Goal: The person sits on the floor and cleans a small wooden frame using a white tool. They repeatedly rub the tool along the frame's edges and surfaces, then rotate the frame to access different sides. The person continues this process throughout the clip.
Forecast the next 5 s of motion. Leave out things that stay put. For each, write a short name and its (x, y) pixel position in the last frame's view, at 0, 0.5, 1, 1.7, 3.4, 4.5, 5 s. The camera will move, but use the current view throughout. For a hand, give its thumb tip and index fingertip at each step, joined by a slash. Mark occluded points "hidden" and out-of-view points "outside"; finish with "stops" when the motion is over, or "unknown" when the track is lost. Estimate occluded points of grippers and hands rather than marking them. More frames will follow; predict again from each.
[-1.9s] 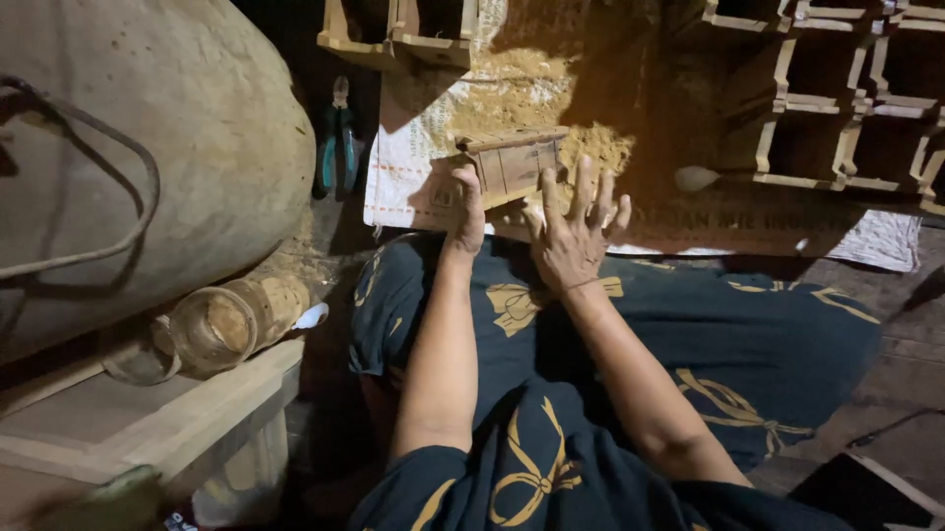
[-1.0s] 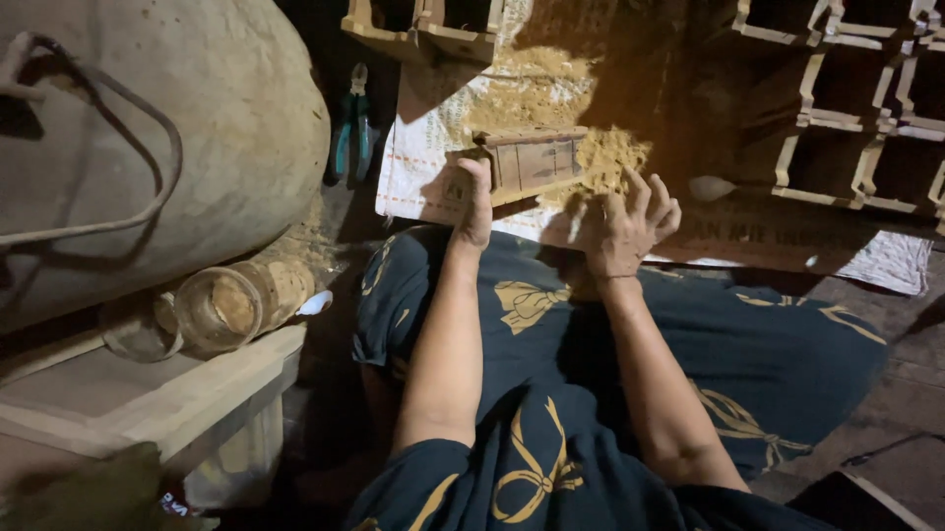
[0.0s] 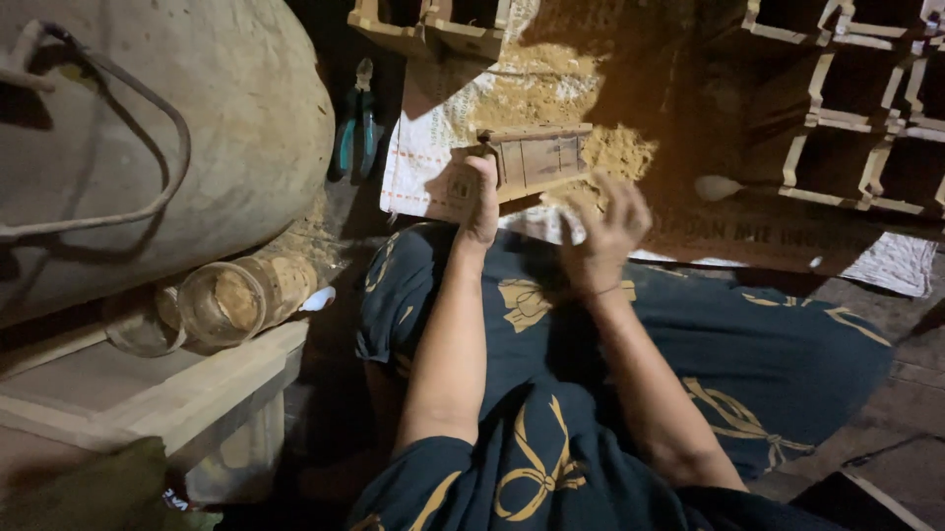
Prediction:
left hand: (473, 155)/(481, 134) (485, 160)/(490, 139) (499, 160)/(509, 133) (495, 170)/(493, 146) (492, 170)/(499, 138) (468, 166)/(469, 141) (479, 163)/(477, 137)
right hand: (559, 209)/(566, 200) (606, 195)/(615, 203) (532, 204)/(528, 203) (527, 216)/(522, 202) (536, 210)/(548, 191) (610, 206)/(618, 208) (581, 191)/(594, 182)

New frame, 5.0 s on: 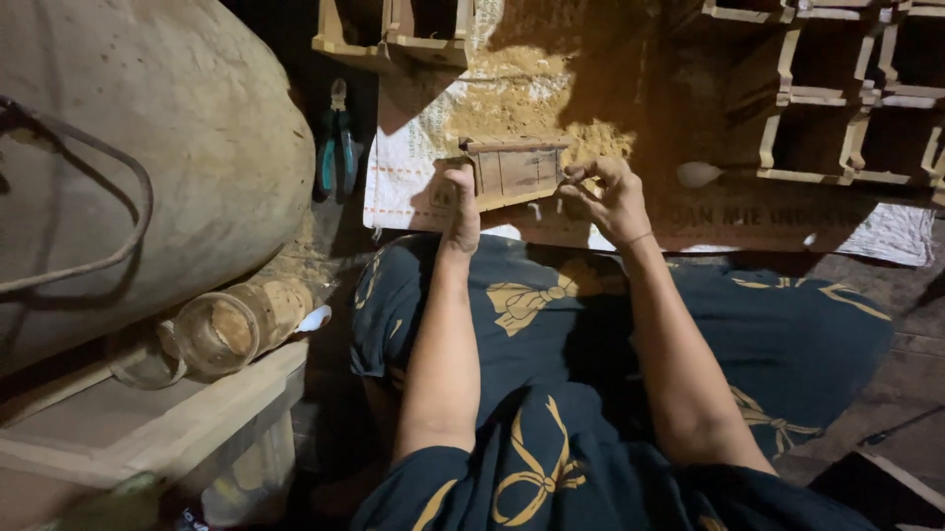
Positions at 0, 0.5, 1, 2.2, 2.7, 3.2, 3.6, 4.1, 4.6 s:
small wooden box frame: (514, 171) (517, 171) (513, 173) (515, 171) (514, 171) (521, 174) (543, 184) (553, 191) (558, 190)
small white glue bottle: (697, 174) (697, 174) (697, 174) (697, 174) (697, 174) (697, 174) (686, 187) (559, 259) (541, 264)
left hand: (457, 171)/(455, 145) (446, 179)/(453, 155) (455, 172)/(460, 150) (452, 167)/(456, 149) (469, 162)/(468, 136) (456, 177)/(458, 153) (466, 181)/(487, 158) (483, 189)/(507, 176) (500, 184)/(517, 176)
right hand: (560, 190)/(572, 180) (592, 184)/(588, 179) (553, 192)/(560, 182) (561, 172)/(574, 150) (675, 197)/(721, 208) (688, 204)/(707, 216) (669, 202)/(694, 197) (559, 268)/(567, 250) (549, 268)/(549, 254)

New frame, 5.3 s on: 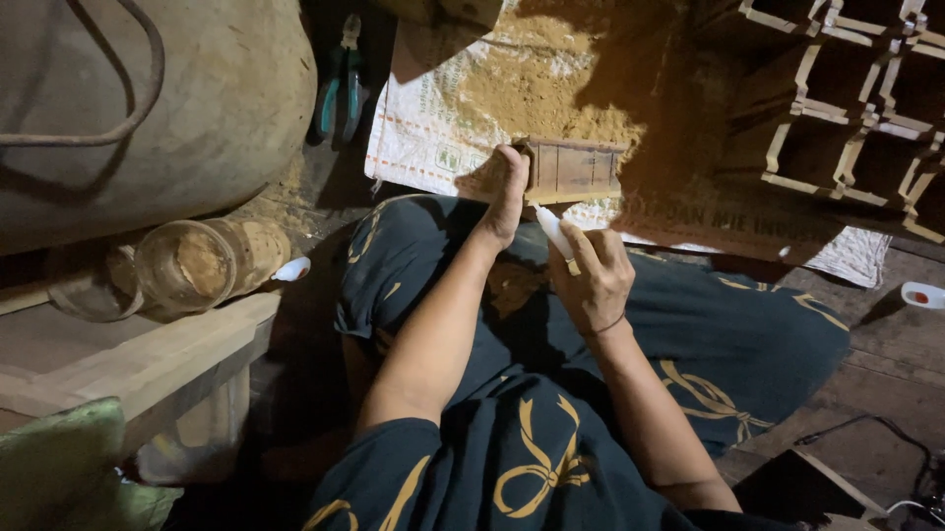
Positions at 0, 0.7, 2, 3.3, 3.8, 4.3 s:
small white glue bottle: (554, 232) (549, 232) (564, 231) (572, 229) stops
left hand: (511, 147)/(521, 186) (512, 139)/(531, 125) (514, 150)/(538, 142) (509, 157)/(529, 147) (510, 154)/(536, 155) (509, 154)/(535, 157)
right hand: (562, 238)/(563, 227) (560, 237)/(556, 225) (578, 241)/(571, 225) (584, 241)/(580, 225) stops

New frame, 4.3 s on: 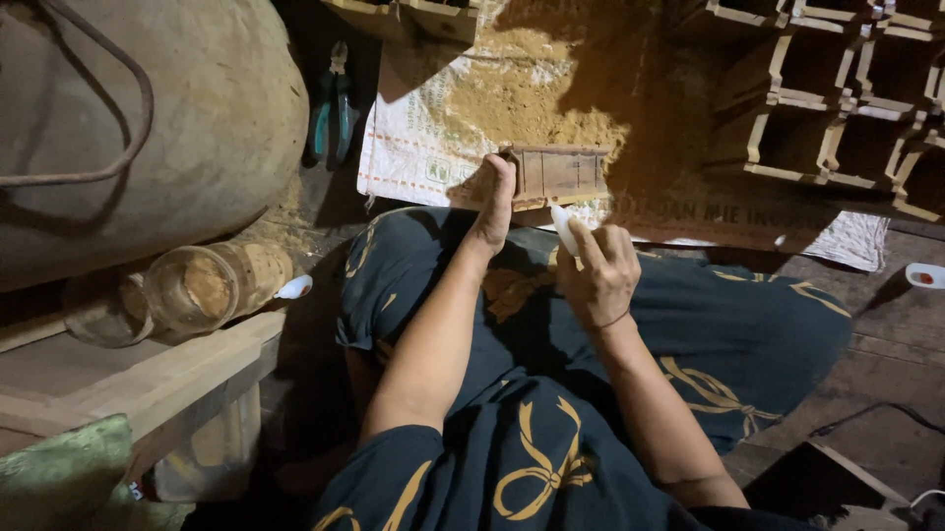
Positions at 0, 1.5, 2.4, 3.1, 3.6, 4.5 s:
small white glue bottle: (565, 230) (590, 228) (604, 225) (615, 223) (616, 223) (599, 225)
left hand: (498, 162)/(524, 164) (491, 159)/(509, 142) (497, 162)/(506, 146) (496, 162)/(508, 147) (500, 155)/(515, 155) (497, 163)/(508, 147)
right hand: (575, 238)/(570, 224) (595, 234)/(597, 221) (608, 231)/(613, 218) (614, 225)/(622, 217) (614, 224)/(625, 216) (600, 231)/(606, 220)

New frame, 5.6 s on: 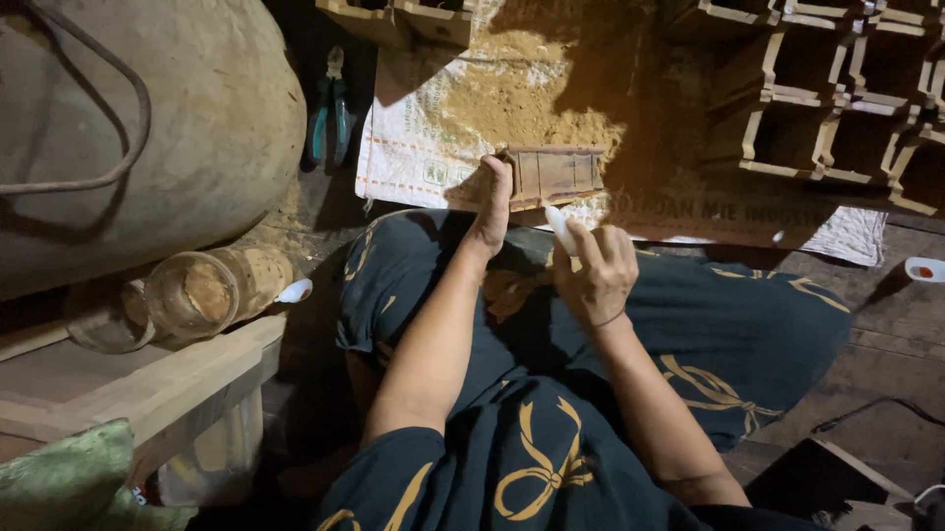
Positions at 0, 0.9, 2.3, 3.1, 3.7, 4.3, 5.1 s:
small wooden box frame: (554, 177) (551, 177) (497, 146) (503, 128) (514, 123) (495, 141) (510, 128)
small white glue bottle: (561, 229) (645, 206) (838, 180) (705, 207) stops
left hand: (498, 166)/(513, 152) (487, 170)/(508, 151) (492, 167)/(489, 177) (501, 161)/(482, 153) (506, 171)/(501, 161) (480, 136)/(471, 124) (494, 154)/(481, 130)
right hand: (570, 236)/(569, 225) (638, 217)/(654, 209) (835, 185)/(841, 183) (701, 212)/(715, 210) (718, 230)/(738, 220) (625, 143)/(635, 127) (584, 151)/(582, 144)

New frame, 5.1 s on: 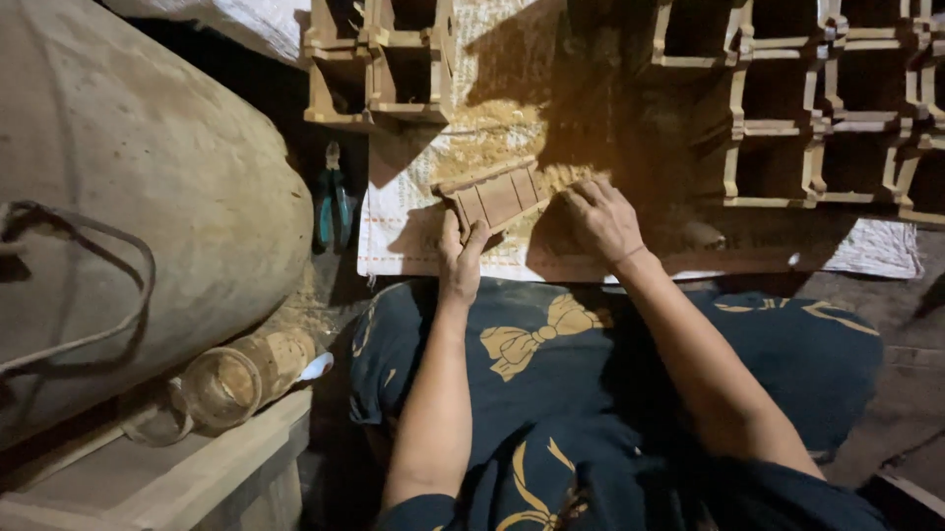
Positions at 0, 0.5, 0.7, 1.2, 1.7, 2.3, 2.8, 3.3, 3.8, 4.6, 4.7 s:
small wooden box frame: (492, 196) (511, 202) (512, 203) (517, 206) (522, 213) (523, 214) (526, 216) (525, 216) (526, 214) (530, 215) (522, 213)
left hand: (478, 223)/(466, 200) (487, 233)/(471, 213) (486, 235)/(472, 212) (491, 236)/(481, 215) (499, 226)/(472, 212) stops
right hand: (572, 203)/(568, 196) (587, 207)/(586, 206) (583, 212)/(586, 204) (556, 228)/(562, 216) (556, 236)/(572, 211) (557, 230)/(573, 211) (554, 240)/(573, 213) (554, 243)/(574, 212) (560, 236)/(578, 206) (576, 199)/(584, 190) (589, 206)/(589, 196)

